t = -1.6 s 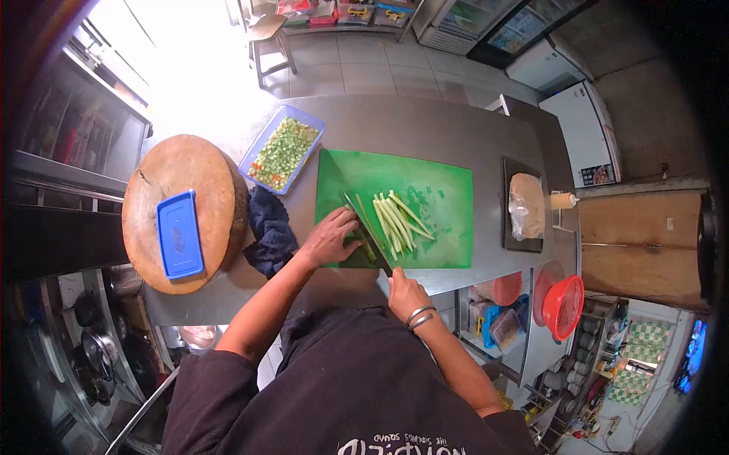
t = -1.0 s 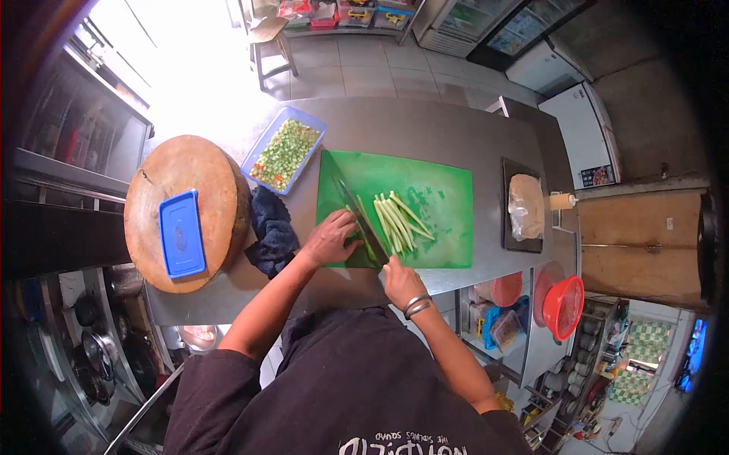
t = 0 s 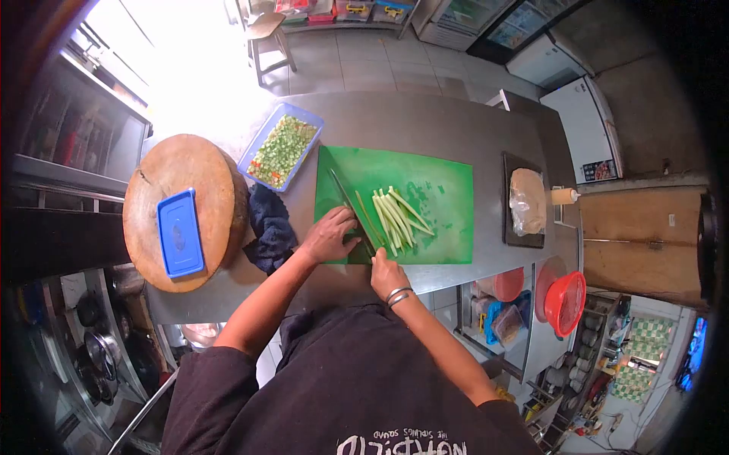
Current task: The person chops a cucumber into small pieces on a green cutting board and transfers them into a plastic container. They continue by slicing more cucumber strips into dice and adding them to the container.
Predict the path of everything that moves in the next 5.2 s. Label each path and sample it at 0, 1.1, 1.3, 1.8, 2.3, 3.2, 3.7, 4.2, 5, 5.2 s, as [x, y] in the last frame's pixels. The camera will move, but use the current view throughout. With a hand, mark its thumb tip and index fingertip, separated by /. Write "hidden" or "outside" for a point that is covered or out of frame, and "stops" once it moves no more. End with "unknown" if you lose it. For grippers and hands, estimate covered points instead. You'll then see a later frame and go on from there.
large kitchen knife: [357, 216] [367, 222] [369, 221] [362, 226] [360, 226] [375, 221] [368, 247] [433, 226] [472, 322] [477, 315]
left hand: [355, 238]/[356, 223] [357, 238]/[359, 227] [358, 237]/[359, 227] [356, 237]/[358, 227] [354, 236]/[356, 226] [373, 232]/[378, 227] [383, 230]/[390, 230] [370, 229]/[381, 213] [368, 242]/[418, 205] [374, 243]/[419, 203]
right hand: [374, 258]/[380, 255] [384, 261]/[390, 261] [385, 261]/[392, 260] [382, 266]/[390, 266] [381, 267]/[386, 265] [399, 263]/[406, 257] [390, 274]/[395, 267] [430, 263]/[430, 264] [462, 332]/[449, 337] [464, 329]/[454, 334]

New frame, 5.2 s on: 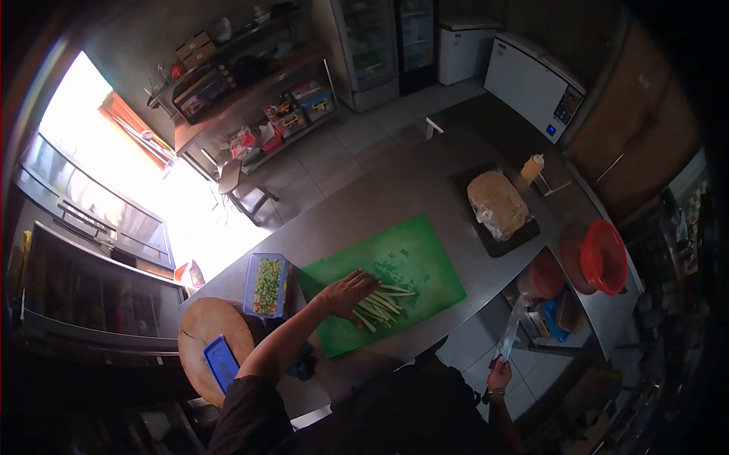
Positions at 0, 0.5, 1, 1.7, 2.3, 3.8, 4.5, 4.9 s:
large kitchen knife: [509, 333] [486, 306] [499, 301] [416, 282] [406, 290] [411, 285] [403, 294] [399, 294]
left hand: [360, 326]/[380, 278] [371, 317]/[378, 287] [386, 307]/[365, 281] [382, 313]/[380, 298] [380, 312]/[377, 295] [381, 275]/[379, 275] [381, 310]/[374, 287] [385, 308]/[380, 289]
right hand: [501, 353]/[496, 361] [485, 325]/[483, 337] [500, 332]/[508, 318] [433, 314]/[437, 314] [421, 320]/[426, 319] [423, 319]/[428, 320] [417, 319]/[421, 319] [415, 319]/[419, 319]

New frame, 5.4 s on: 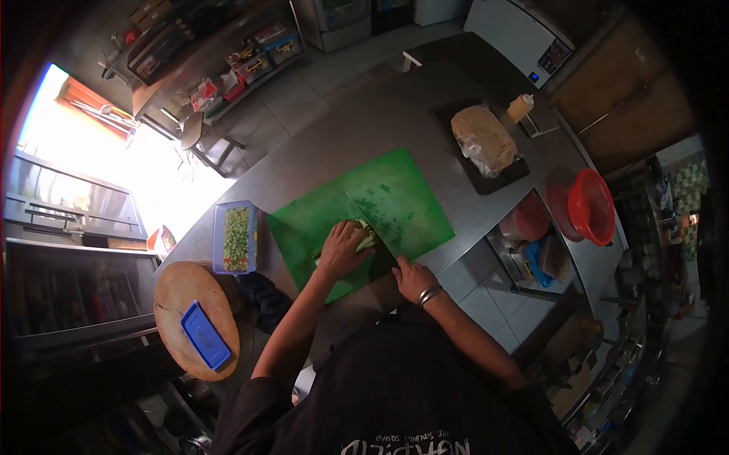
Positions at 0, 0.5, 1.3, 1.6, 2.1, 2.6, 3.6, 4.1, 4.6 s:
large kitchen knife: [375, 233] [372, 233] [372, 232] [365, 229] [363, 230] [365, 221] [351, 212] stops
right hand: [397, 265]/[401, 259] [401, 267]/[404, 264] [398, 261]/[400, 258] [383, 252]/[381, 244] [387, 262]/[384, 244] [396, 254]/[396, 245] [383, 244]/[383, 238] [378, 244]/[382, 239] [374, 243]/[379, 240]

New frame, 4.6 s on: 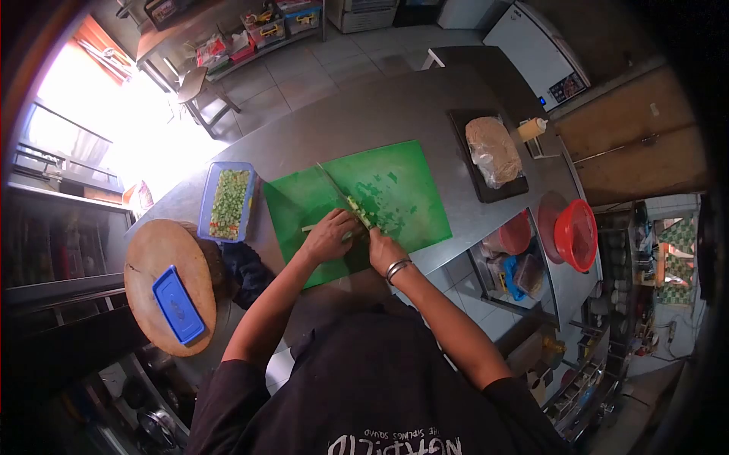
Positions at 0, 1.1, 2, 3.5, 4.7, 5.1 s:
large kitchen knife: [347, 200] [345, 203] [340, 201] [334, 204] [329, 209] [327, 206]
bunch of cucumber strips: [342, 227] [339, 231] [336, 231] [332, 235] [328, 238] [325, 239]
left hand: [353, 237]/[359, 224] [349, 241]/[354, 228] [347, 240]/[351, 229] [343, 242]/[345, 231] [337, 247]/[340, 234] [337, 246]/[338, 235]
right hand: [371, 237]/[376, 234] [370, 238]/[375, 233] [367, 239]/[371, 232] [358, 240]/[365, 238] [356, 241]/[363, 239] [352, 242]/[360, 239]

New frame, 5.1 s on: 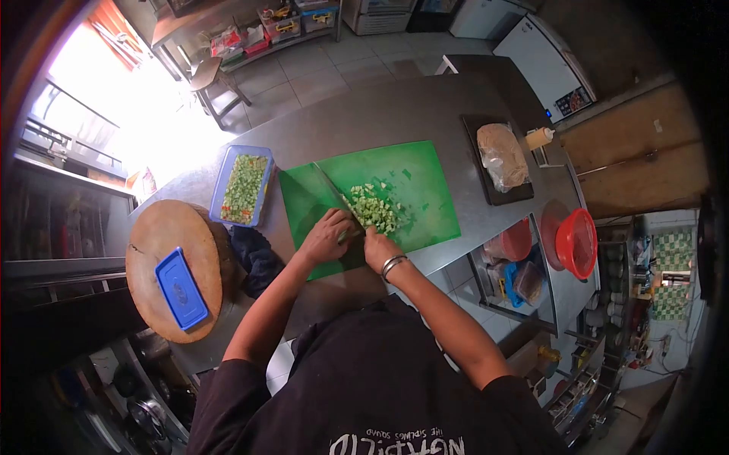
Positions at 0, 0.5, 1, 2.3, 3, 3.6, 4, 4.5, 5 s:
large kitchen knife: [342, 198] [341, 203] [342, 201] [337, 207] [337, 203] [334, 210] [330, 206] stops
left hand: [351, 237]/[353, 225] [351, 238]/[352, 225] [347, 239]/[350, 226] [342, 239]/[345, 230] [344, 239]/[343, 231] [340, 243]/[339, 235] stops
right hand: [365, 234]/[373, 233] [367, 233]/[374, 232] [369, 245]/[370, 234] [365, 244]/[367, 235] [362, 237]/[369, 234] [365, 249]/[366, 240] [358, 243]/[363, 240] [359, 250]/[361, 242] [352, 246]/[358, 244]

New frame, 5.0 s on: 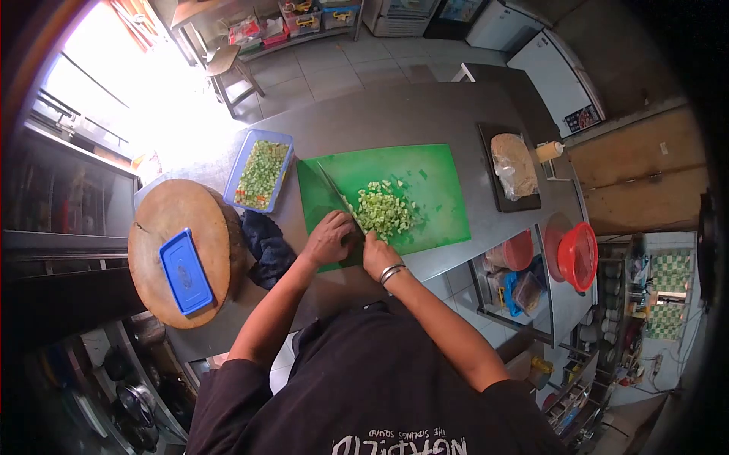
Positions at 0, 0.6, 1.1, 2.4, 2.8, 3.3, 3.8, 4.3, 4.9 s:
large kitchen knife: [343, 199] [342, 200] [342, 201] [337, 203] [337, 202] [334, 202] [334, 205] [346, 208] [370, 202]
bunch of cucumber strips: [347, 224] [346, 224] [345, 224] [340, 227] [340, 226] [338, 226] [339, 227] [381, 212] [386, 206]
left hand: [353, 238]/[354, 226] [351, 236]/[352, 227] [350, 236]/[349, 229] [339, 234]/[340, 227] [335, 233]/[337, 227] [335, 233]/[336, 229] [334, 234]/[333, 229] [326, 234]/[328, 221] [391, 262]/[400, 231]
right hand: [365, 241]/[372, 239] [368, 243]/[371, 236] [367, 244]/[370, 235] [365, 245]/[368, 235] [364, 244]/[367, 235] [356, 240]/[365, 235] [356, 242]/[363, 237] [364, 243]/[372, 239] [395, 253]/[408, 235]

